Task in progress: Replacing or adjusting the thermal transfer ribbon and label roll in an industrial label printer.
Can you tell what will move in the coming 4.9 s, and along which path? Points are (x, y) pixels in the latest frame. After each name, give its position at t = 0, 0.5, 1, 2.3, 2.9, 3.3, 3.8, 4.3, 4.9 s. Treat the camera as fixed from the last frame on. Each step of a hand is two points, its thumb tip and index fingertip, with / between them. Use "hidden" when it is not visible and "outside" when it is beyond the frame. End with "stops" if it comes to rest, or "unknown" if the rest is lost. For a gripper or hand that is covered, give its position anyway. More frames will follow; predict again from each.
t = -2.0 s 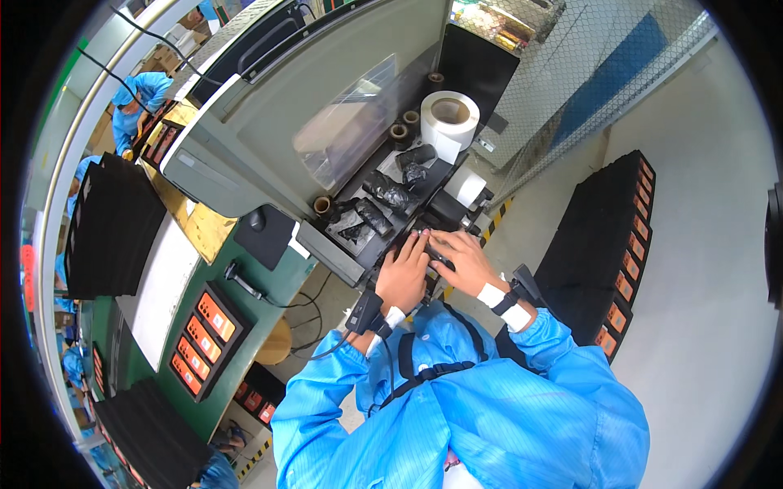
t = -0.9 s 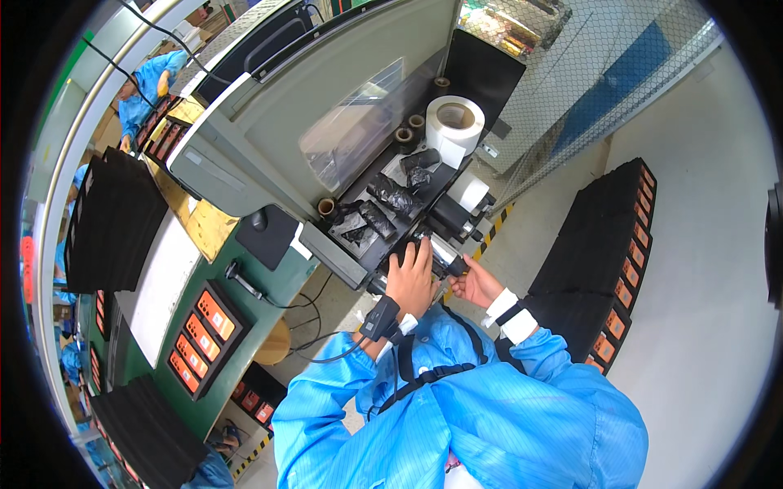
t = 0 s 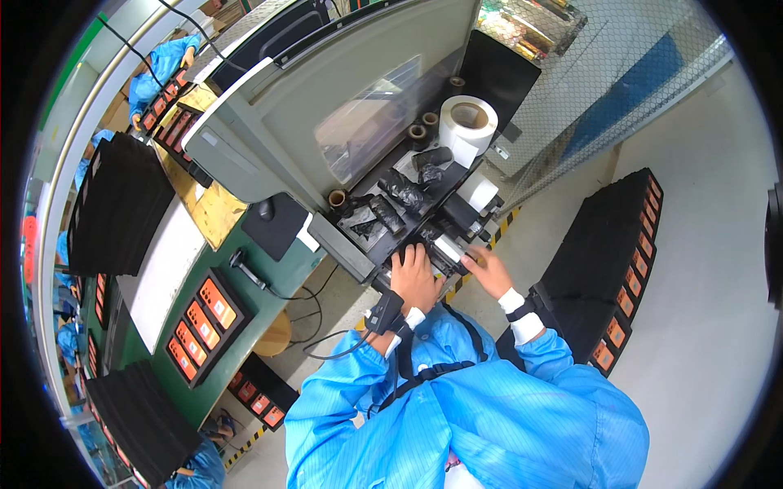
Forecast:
left hand: (443, 278)/(422, 253) (444, 292)/(430, 271) (454, 286)/(436, 267) (438, 306)/(432, 295) (438, 325)/(440, 302) (441, 316)/(438, 305) (449, 318)/(442, 306) (415, 288)/(407, 286) (415, 267)/(413, 271)
right hand: (464, 258)/(459, 260) (443, 260)/(433, 238) (474, 264)/(476, 247) (475, 254)/(461, 257) (482, 246)/(461, 258) (483, 243)/(467, 254) (475, 241)/(462, 253) (479, 239)/(465, 253) (481, 235)/(467, 250)

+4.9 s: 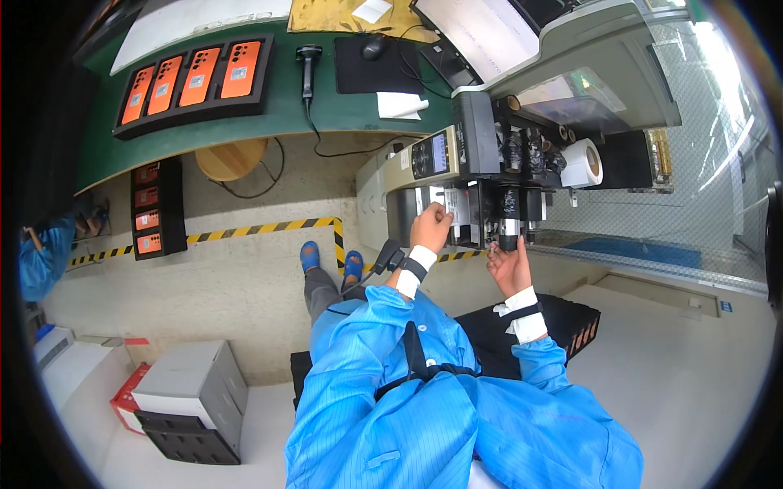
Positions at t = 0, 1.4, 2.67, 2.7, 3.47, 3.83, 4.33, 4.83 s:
left hand: (451, 213)/(443, 215) (444, 212)/(440, 216) (442, 211)/(438, 213) (441, 212)/(437, 213) (479, 264)/(478, 247) (481, 260)/(473, 249) (484, 221)/(500, 230) (492, 253)/(483, 249)

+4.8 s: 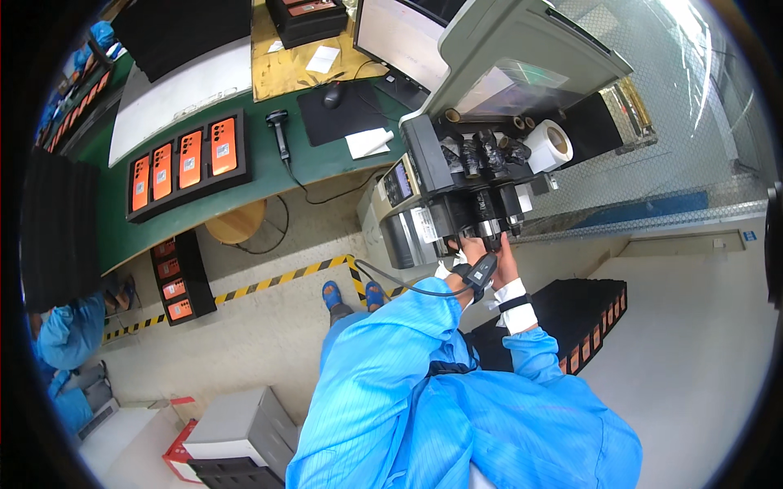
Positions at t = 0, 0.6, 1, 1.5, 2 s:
left hand: (490, 254)/(481, 253) (477, 258)/(472, 253) (470, 256)/(465, 255) (464, 261)/(457, 255) (479, 254)/(469, 245)
right hand: (506, 232)/(482, 233) (500, 253)/(504, 247) (498, 241)/(482, 245) stops

